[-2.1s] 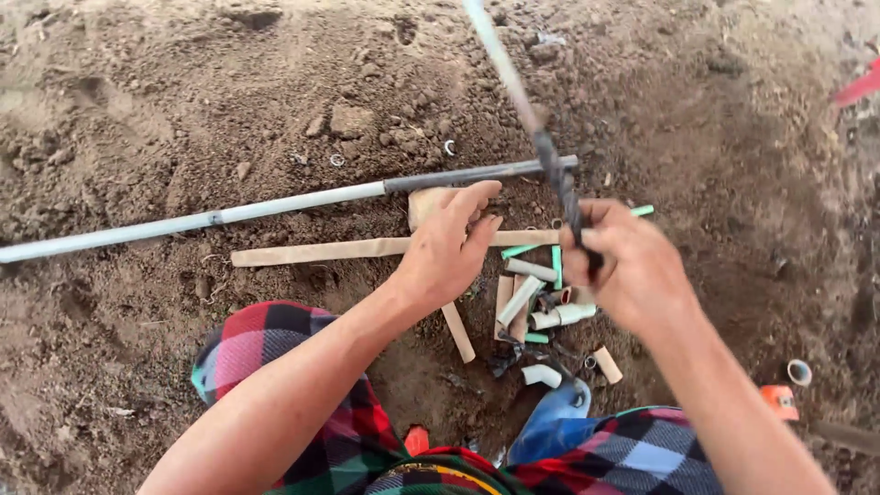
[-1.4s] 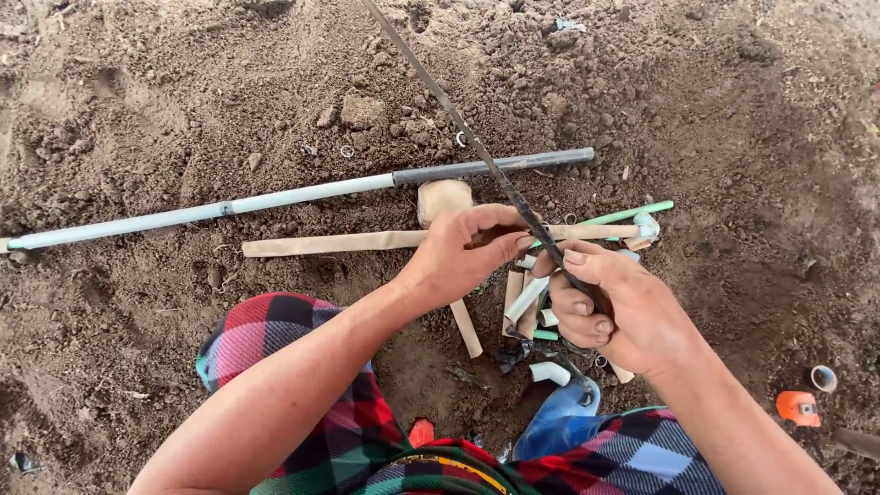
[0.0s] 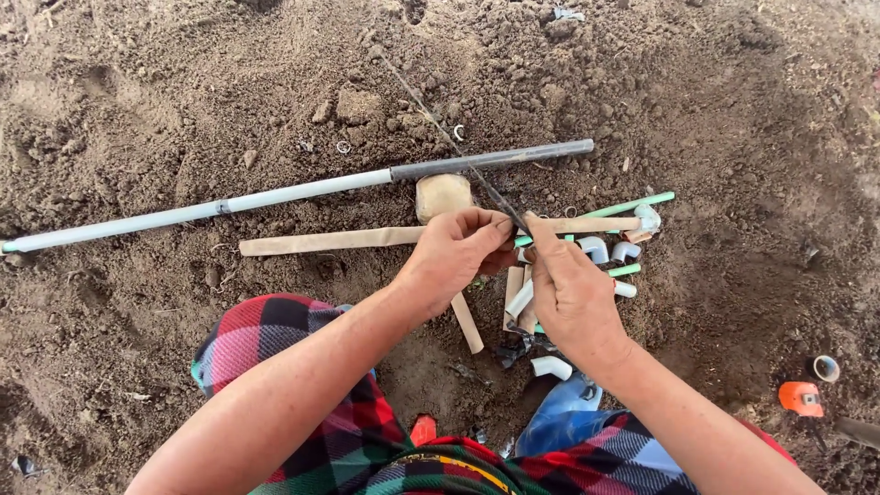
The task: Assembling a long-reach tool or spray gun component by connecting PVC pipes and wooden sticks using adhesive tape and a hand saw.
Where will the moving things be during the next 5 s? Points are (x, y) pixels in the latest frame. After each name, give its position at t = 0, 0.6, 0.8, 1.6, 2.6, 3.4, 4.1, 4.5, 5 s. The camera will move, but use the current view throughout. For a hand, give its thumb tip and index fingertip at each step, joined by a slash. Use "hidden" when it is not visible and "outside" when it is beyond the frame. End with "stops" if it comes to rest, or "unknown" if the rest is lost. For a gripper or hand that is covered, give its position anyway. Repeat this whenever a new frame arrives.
saw blade with black-wrapped handle: (463, 155) (510, 174) (549, 205) hidden (638, 142) (600, 143) (575, 145) (595, 132) (647, 132)
black tape strip: hidden hidden hidden hidden (543, 308) (536, 295) (515, 298) (534, 267) (534, 262)
left hand: (508, 225)/(510, 232) (525, 251)/(518, 246) (528, 278)/(536, 270) (508, 320)/(486, 293) (557, 280)/(562, 235) (535, 257)/(553, 245) (533, 256)/(545, 241) (531, 259)/(547, 219) (546, 275)/(547, 241)
right hand: (542, 255)/(526, 214) (541, 270)/(532, 229) (538, 296)/(520, 265) (526, 321)/(531, 314) (578, 280)/(569, 267) (560, 296)/(552, 292) (551, 303)/(544, 289) (554, 275)/(552, 266) (571, 258)/(572, 256)

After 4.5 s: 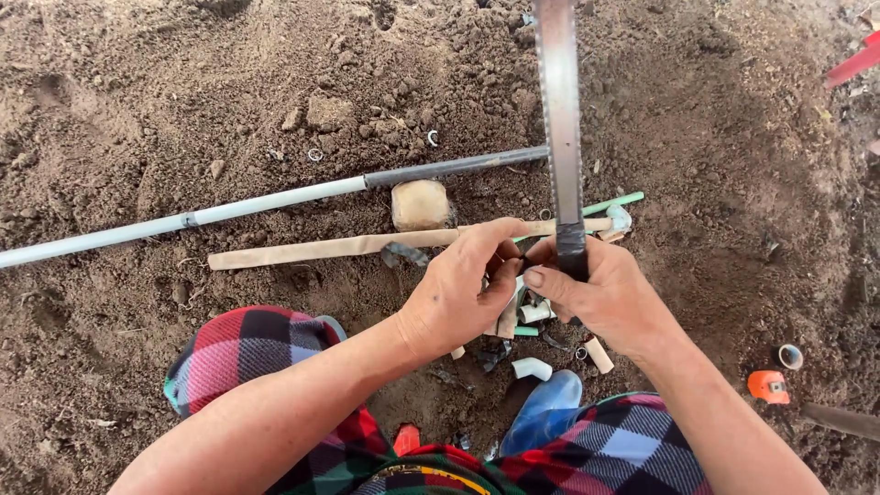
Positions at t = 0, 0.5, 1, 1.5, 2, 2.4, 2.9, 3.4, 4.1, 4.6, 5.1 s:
saw blade with black-wrapped handle: (564, 138) (612, 137) (558, 138) (499, 137) (483, 135) (467, 142) (436, 167) (473, 133) (383, 207) (363, 224) (377, 197)
black tape strip: (512, 269) (511, 265) (524, 258) (508, 237) (525, 260) (510, 286) (508, 290) (532, 274) (522, 263) (525, 260) (533, 268)
left hand: (508, 262)/(522, 222) (523, 277)/(523, 244) (512, 265)/(515, 261) (495, 240)/(499, 244) (517, 255)/(520, 263) (516, 261)/(519, 268) (519, 259)/(524, 269) (522, 270)/(526, 278) (506, 260)/(512, 263) (509, 265)/(510, 266) (514, 279)/(522, 277)
right hand: (531, 276)/(529, 268) (547, 259)/(547, 257) (538, 264)/(538, 254) (561, 255)/(540, 235) (588, 240)/(561, 225) (557, 253)/(551, 235) (537, 250)/(538, 229) (570, 247)/(562, 233) (541, 294)/(529, 283) (540, 302)/(529, 291) (549, 302)/(537, 291)

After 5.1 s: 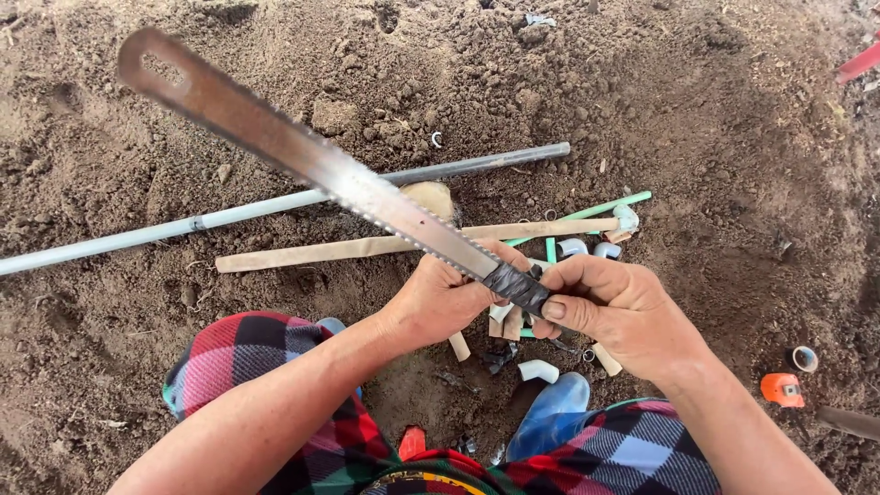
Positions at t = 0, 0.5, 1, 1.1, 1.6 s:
saw blade with black-wrapped handle: (378, 202) (398, 187) (423, 160) (464, 146) (542, 127)
black tape strip: (535, 272) (526, 268) (519, 264) (531, 260) (543, 247)
left hand: (515, 283)/(524, 281) (513, 280)/(523, 283) (512, 270)/(518, 259) (513, 274)/(514, 258) (510, 289)/(497, 286)
right hand: (551, 306)/(539, 294) (548, 297)/(540, 286) (557, 268)/(543, 256) (567, 255)/(554, 245) (595, 230)/(593, 218)

